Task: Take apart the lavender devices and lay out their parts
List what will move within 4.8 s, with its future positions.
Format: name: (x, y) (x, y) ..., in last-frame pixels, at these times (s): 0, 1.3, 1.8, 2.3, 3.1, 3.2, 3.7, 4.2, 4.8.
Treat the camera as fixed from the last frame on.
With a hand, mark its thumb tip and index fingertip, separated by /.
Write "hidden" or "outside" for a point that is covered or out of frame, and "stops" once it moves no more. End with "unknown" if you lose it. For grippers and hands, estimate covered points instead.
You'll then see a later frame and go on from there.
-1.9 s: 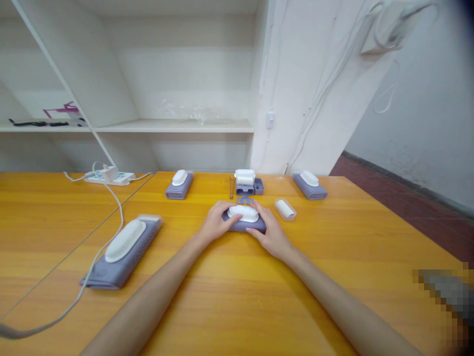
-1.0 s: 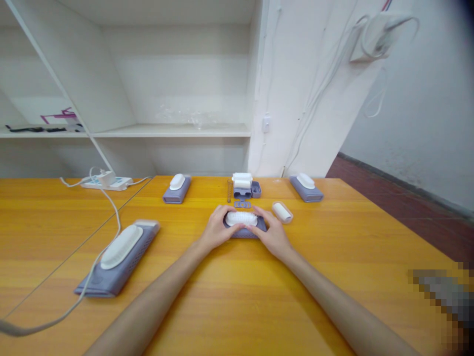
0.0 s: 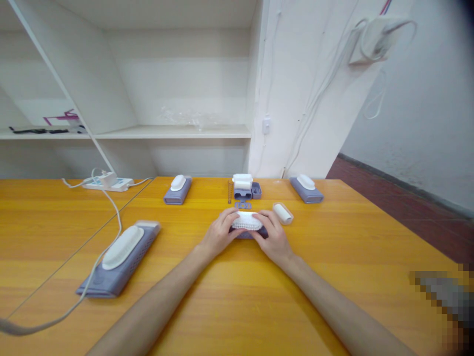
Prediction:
white oval brush attachment: (247, 221) (264, 218) (262, 220) (264, 216) stops
lavender housing with keyhole slots: (247, 232) (236, 209) (240, 212) (240, 212) (243, 217) (243, 217) (244, 219) (251, 222) (254, 219)
left hand: (243, 230)/(241, 218) (241, 221)/(225, 203) (242, 224)/(229, 204) (243, 225)/(229, 205) (246, 233)/(235, 209) (246, 233)/(235, 209) (247, 236)/(238, 210) (235, 218)/(235, 213) (238, 225)/(239, 214)
right hand: (254, 229)/(252, 216) (263, 222)/(270, 220) (259, 225)/(264, 220) (267, 221)/(268, 213) (259, 221)/(262, 218) (258, 222)/(260, 221) (259, 221)/(261, 220) (269, 215)/(269, 215) (274, 213)/(273, 214)

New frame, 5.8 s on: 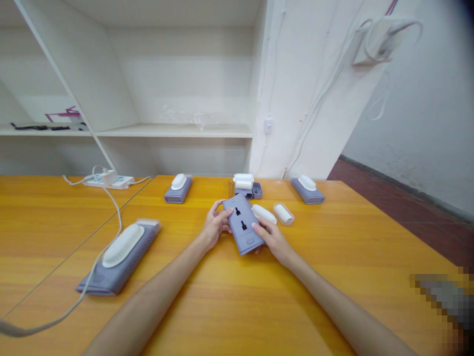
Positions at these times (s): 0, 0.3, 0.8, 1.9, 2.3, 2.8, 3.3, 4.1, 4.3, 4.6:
lavender housing with keyhole slots: (241, 220) (235, 214) (237, 220) (234, 220) (228, 214) (218, 205) (211, 207) (226, 219) (227, 219) (230, 221)
lavender end cap: (250, 242) (251, 231) (249, 238) (249, 238) (250, 236) (259, 227) (274, 219) (269, 217) stops
metal coil spring: hidden hidden hidden hidden hidden hidden (279, 195) (248, 201) (278, 196) (250, 204)
small lavender slotted plate: hidden hidden hidden hidden hidden hidden (284, 176) (239, 185) (288, 183) (237, 195)
left hand: (232, 210)/(227, 204) (224, 205)/(219, 203) (226, 207)/(224, 206) (228, 209)/(226, 203) (224, 206)/(222, 204) (209, 198)/(207, 200) (200, 197)/(197, 200) (223, 205)/(218, 205) stops
right hand: (253, 225)/(247, 226) (248, 232)/(246, 229) (246, 238)/(245, 235) (246, 237)/(245, 236) (246, 235)/(247, 235) (258, 226)/(259, 216) (274, 218)/(281, 209) (266, 218)/(276, 209) stops

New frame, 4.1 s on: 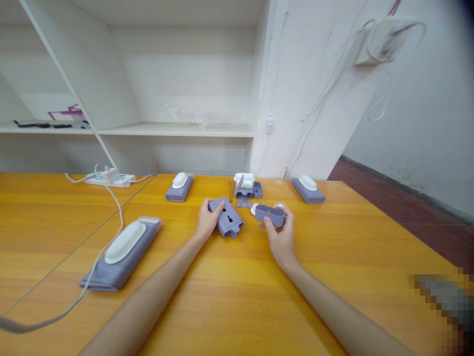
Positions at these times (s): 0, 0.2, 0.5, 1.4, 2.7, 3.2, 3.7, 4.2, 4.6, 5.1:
lavender housing with keyhole slots: (227, 217) (228, 217) (231, 219) (223, 210) (219, 202) (219, 206) stops
lavender end cap: (270, 216) (270, 215) (269, 215) (256, 223) (248, 229) (246, 228) (247, 226) (249, 226) (250, 225) (246, 229)
metal coil spring: (249, 200) (279, 195) (251, 202) (235, 201) (232, 202) (232, 199) (235, 217) (238, 239) (238, 243) (236, 231)
small lavender slotted plate: (240, 184) (289, 183) (238, 194) (225, 190) (226, 186) (227, 186) (242, 195) (258, 205) (256, 205) (255, 216)
left hand: (224, 203)/(219, 203) (224, 204)/(219, 205) (225, 205)/(220, 206) (238, 226)/(251, 212) (230, 214)/(234, 206) (229, 215)/(232, 209) (235, 227)/(243, 222) (243, 233)/(250, 228) (244, 239)/(250, 233) (237, 230)/(241, 222)
right hand: (267, 217)/(277, 207) (266, 217)/(277, 207) (265, 219)/(276, 208) (256, 230)/(256, 211) (254, 231)/(254, 214) (253, 234)/(247, 228) (259, 228)/(266, 209) (265, 220)/(269, 204) (265, 218)/(262, 215) (261, 224)/(262, 230)

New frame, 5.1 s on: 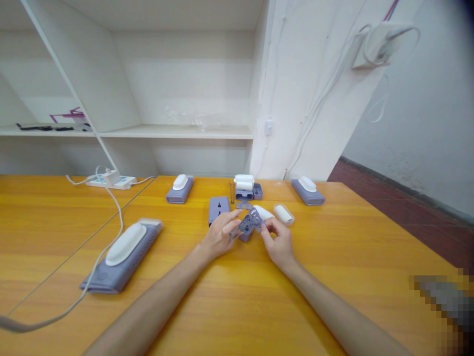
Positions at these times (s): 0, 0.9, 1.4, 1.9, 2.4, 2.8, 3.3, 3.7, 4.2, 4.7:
metal coil spring: (236, 232) (228, 229) (223, 226) (227, 226) (228, 220) (228, 221) (259, 240) (267, 257) (261, 230) (259, 228)
small lavender slotted plate: (255, 218) (252, 219) (252, 221) (247, 224) (245, 226) (244, 222) (246, 224) (249, 225) (244, 222) (244, 222)
left hand: (237, 231)/(241, 224) (243, 227)/(240, 227) (240, 220)/(233, 220) (241, 222)/(234, 226) (241, 223)/(236, 219) (237, 222)/(236, 219) (252, 238)/(249, 225) (251, 234)/(248, 222) (249, 230)/(246, 221) (240, 218)/(235, 211)
right hand: (261, 226)/(262, 232) (260, 226)/(261, 232) (263, 222)/(263, 220) (253, 241)/(247, 233) (252, 242)/(245, 232) (253, 239)/(246, 226) (251, 241)/(248, 227) (257, 245)/(251, 235) (258, 229)/(252, 221) (254, 227)/(251, 223)

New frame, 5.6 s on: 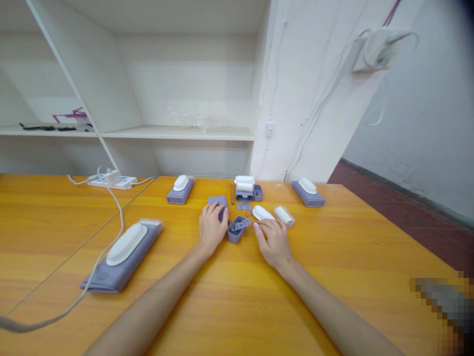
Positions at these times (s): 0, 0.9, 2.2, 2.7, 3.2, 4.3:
white oval brush attachment: (264, 215) (264, 215) (264, 215) (264, 215) (264, 215) (267, 227)
lavender housing with keyhole slots: (217, 206) (244, 214) (332, 232) (336, 236) (339, 237) (339, 237)
lavender end cap: (236, 231) hidden (241, 227) (246, 227) stops
white roller in clear cover: (284, 217) (284, 217) (284, 217) (284, 217) (285, 216) (294, 220)
left hand: (227, 211)/(226, 206) (244, 241)/(254, 242) (255, 238)/(252, 223) (246, 231)/(246, 227) stops
right hand: (256, 227)/(253, 230) (255, 242)/(254, 220) (317, 222)/(322, 209) (318, 222)/(324, 210) (284, 217)/(287, 218) (276, 232)/(264, 219)

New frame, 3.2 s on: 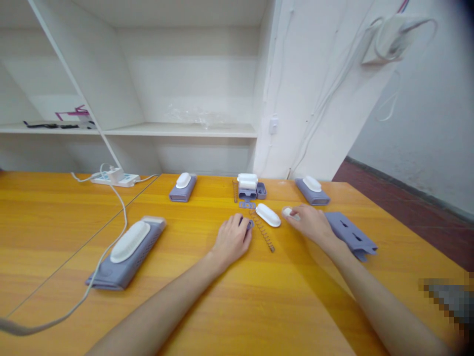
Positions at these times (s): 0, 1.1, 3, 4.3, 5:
white oval brush attachment: (268, 216) (273, 226) hidden (337, 217) (337, 217)
white roller in clear cover: (290, 215) (298, 219) (298, 219) (350, 230) (357, 233)
right hand: (288, 215)/(291, 216) (280, 231)/(268, 217) (312, 208)/(314, 200) (367, 230)/(342, 220) (346, 221)/(356, 212)

